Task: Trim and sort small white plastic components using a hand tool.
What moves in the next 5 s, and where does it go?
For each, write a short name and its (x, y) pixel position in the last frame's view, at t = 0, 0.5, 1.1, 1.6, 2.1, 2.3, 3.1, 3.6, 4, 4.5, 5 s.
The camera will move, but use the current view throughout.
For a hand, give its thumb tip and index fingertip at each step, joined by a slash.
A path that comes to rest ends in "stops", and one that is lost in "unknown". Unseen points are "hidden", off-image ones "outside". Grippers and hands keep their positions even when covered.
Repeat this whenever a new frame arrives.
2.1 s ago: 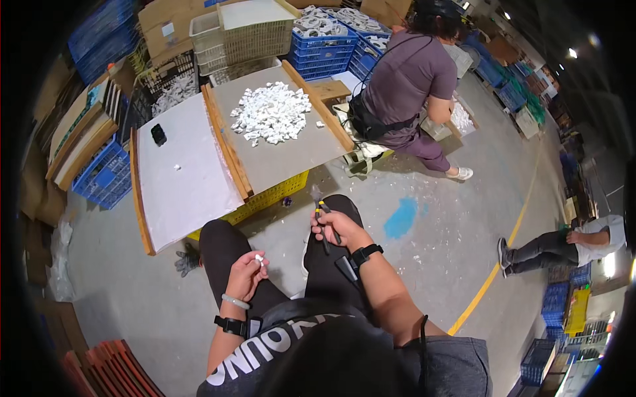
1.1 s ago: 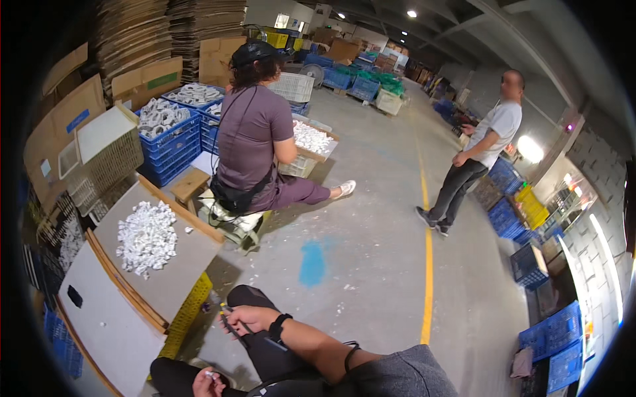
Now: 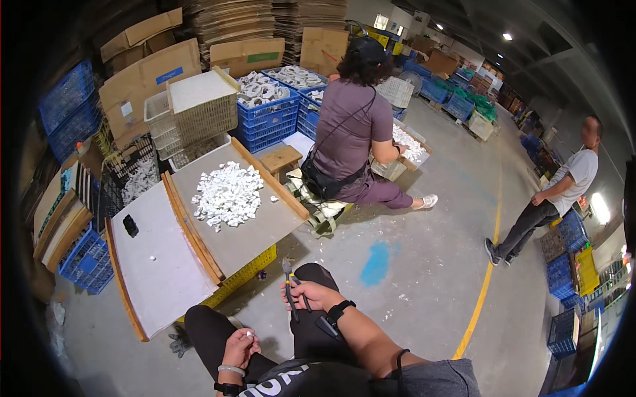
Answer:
black and yellow cutting pliers: (292, 284) (292, 284) (293, 285) (293, 285) (292, 291) (295, 280) (293, 282) (303, 245) (318, 236) (289, 265) (273, 267)
small white plastic component: (248, 334) (238, 336) (221, 336) (222, 335) (229, 343) (231, 336) stops
left hand: (250, 335)/(252, 333) (235, 337)/(239, 331) (217, 336)/(222, 331) (219, 337)/(222, 330) (227, 345)/(231, 339) (228, 337)/(233, 332) stops
right hand: (291, 294)/(282, 288) (291, 294)/(282, 288) (293, 296)/(283, 289) (292, 293)/(284, 289) (290, 296)/(282, 294) (295, 289)/(286, 286) (293, 289)/(283, 286) (322, 249)/(300, 239) (348, 258)/(329, 245) (305, 273)/(280, 259) (277, 281)/(260, 268)

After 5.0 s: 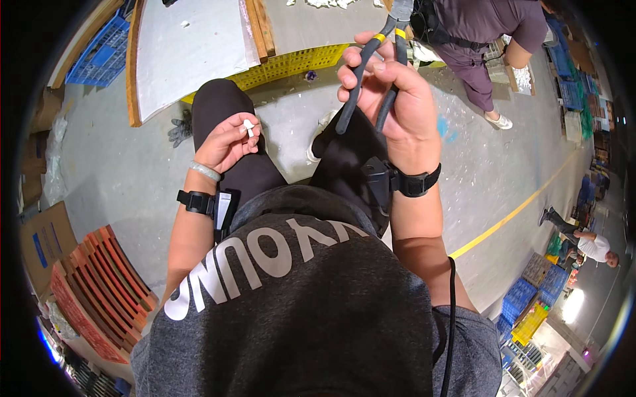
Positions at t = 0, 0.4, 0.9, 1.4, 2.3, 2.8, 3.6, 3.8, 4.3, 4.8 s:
black and yellow cutting pliers: (386, 48) (370, 63) (359, 98) (356, 93) (369, 90) (367, 88) (368, 89) (367, 85) (366, 92) (365, 91)
small white plastic component: (248, 127) (249, 123) (249, 128) (249, 127) (249, 109) (245, 104) (242, 104) (243, 104) (187, 108) (189, 77)
left hand: (245, 126)/(256, 120) (246, 125)/(254, 119) (244, 126)/(249, 120) (243, 130)/(253, 122) (243, 108)/(256, 101) (240, 107)/(258, 90) (236, 109)/(254, 96) (237, 108)/(254, 94) (188, 111)/(193, 100) (186, 83)/(189, 80)
right hand: (380, 68)/(362, 38) (363, 77)/(352, 58) (354, 104)/(346, 93) (351, 99)/(343, 90) (369, 95)/(357, 87) (367, 95)/(355, 85) (367, 96)/(355, 86) (367, 94)/(355, 83) (365, 100)/(355, 89) (364, 97)/(353, 88)

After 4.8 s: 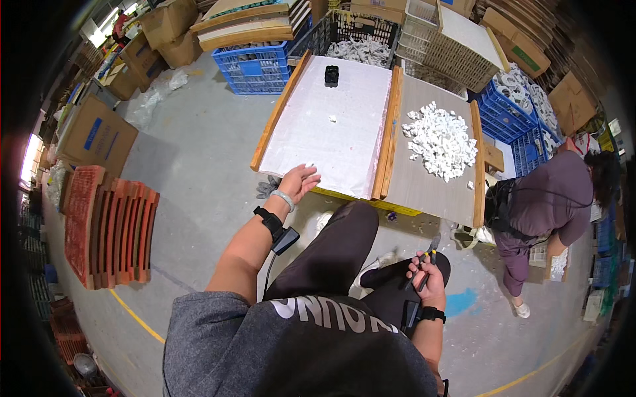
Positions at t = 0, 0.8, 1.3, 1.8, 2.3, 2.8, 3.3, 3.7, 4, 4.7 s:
black and yellow cutting pliers: (427, 260) (436, 272) hidden hidden hidden hidden hidden hidden (397, 327) (455, 285)
small white plastic component: (312, 166) (329, 122) stops
left hand: (307, 169)/(309, 166) (292, 241)/(297, 250) (270, 269)/(281, 281) (276, 287)/(281, 285) (265, 259)/(271, 276) (266, 262)/(270, 275) (268, 270)/(270, 275) (269, 258)/(272, 264) (270, 252)/(273, 257) (297, 193)/(301, 195)
right hand: (424, 265)/(420, 253) (436, 279)/(429, 273) (383, 341)/(376, 346) (378, 346)/(373, 345) (374, 343)/(368, 341) (372, 347)/(367, 342) (365, 339)/(359, 337) (369, 335)/(368, 336) (386, 328)/(386, 331) (446, 289)/(448, 279)

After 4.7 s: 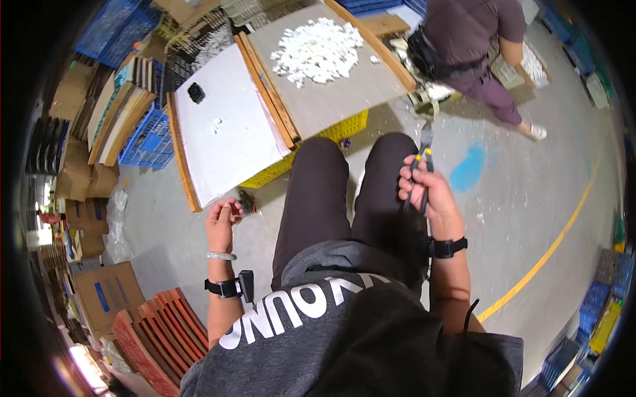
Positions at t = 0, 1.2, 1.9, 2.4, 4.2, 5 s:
black and yellow cutting pliers: (422, 161) (397, 144) (386, 149) (378, 149) (338, 176) (323, 208)
small white plastic component: (299, 83) (297, 86) (306, 117) (292, 189) (280, 223) (262, 236)
left hand: (227, 204)/(233, 202) (315, 106)/(304, 88) (312, 117)/(317, 118) (287, 183)/(293, 186) (278, 218)/(286, 211) (262, 233)/(267, 224)
right hand: (415, 173)/(410, 161) (395, 163)/(385, 148) (383, 163)/(376, 149) (374, 169)/(368, 154) (337, 187)/(326, 179) (330, 226)/(317, 213)

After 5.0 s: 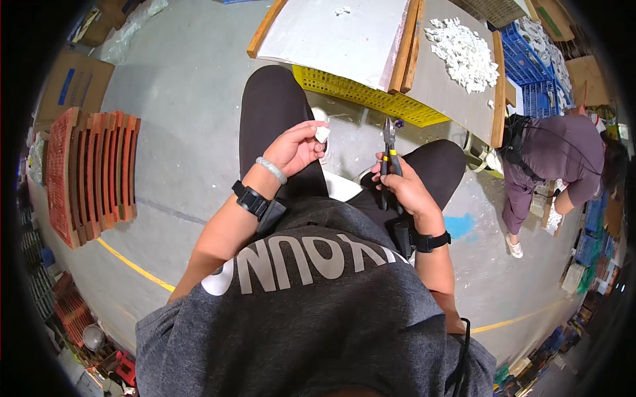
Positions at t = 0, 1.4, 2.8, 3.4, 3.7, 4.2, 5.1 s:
black and yellow cutting pliers: (390, 159) (370, 160) (371, 163) (372, 165) (374, 165) stops
small white plastic component: (322, 133) (350, 130) (349, 137) (349, 140) (351, 139) (351, 138) (356, 133)
left hand: (315, 129)/(326, 126) (344, 123)/(353, 125) (350, 128)/(350, 135) (350, 127)/(351, 140) (351, 126)/(353, 145) (351, 125)/(353, 143) (350, 132)/(358, 129)
right hand: (384, 178)/(377, 158) (374, 183)/(369, 171) (378, 183)/(374, 177) (377, 185)/(374, 179) (380, 184)/(377, 177) (380, 182)/(377, 173) (385, 193)/(374, 172)

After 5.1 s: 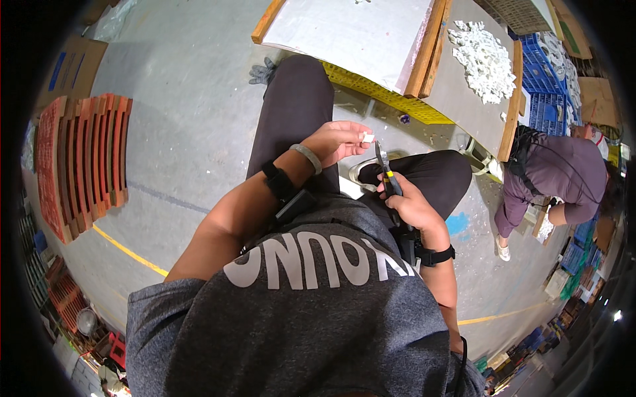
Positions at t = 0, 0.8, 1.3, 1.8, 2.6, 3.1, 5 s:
black and yellow cutting pliers: (386, 174) (382, 169) (382, 171) (379, 174) (381, 177) (382, 177) (366, 171)
small white plastic component: (367, 138) (365, 140) (365, 144) (362, 147) (364, 145) (364, 147) (348, 140)
left hand: (361, 136)/(369, 133) (361, 139)/(370, 133) (364, 130)/(367, 139) (365, 132)/(364, 151) (365, 132)/(362, 152) (364, 134)/(362, 152) (348, 142)/(348, 141)
right hand: (390, 203)/(381, 181) (383, 197)/(375, 182) (379, 192)/(375, 187) (379, 195)/(373, 189) (385, 206)/(375, 189) (385, 201)/(381, 195) (367, 192)/(363, 180)

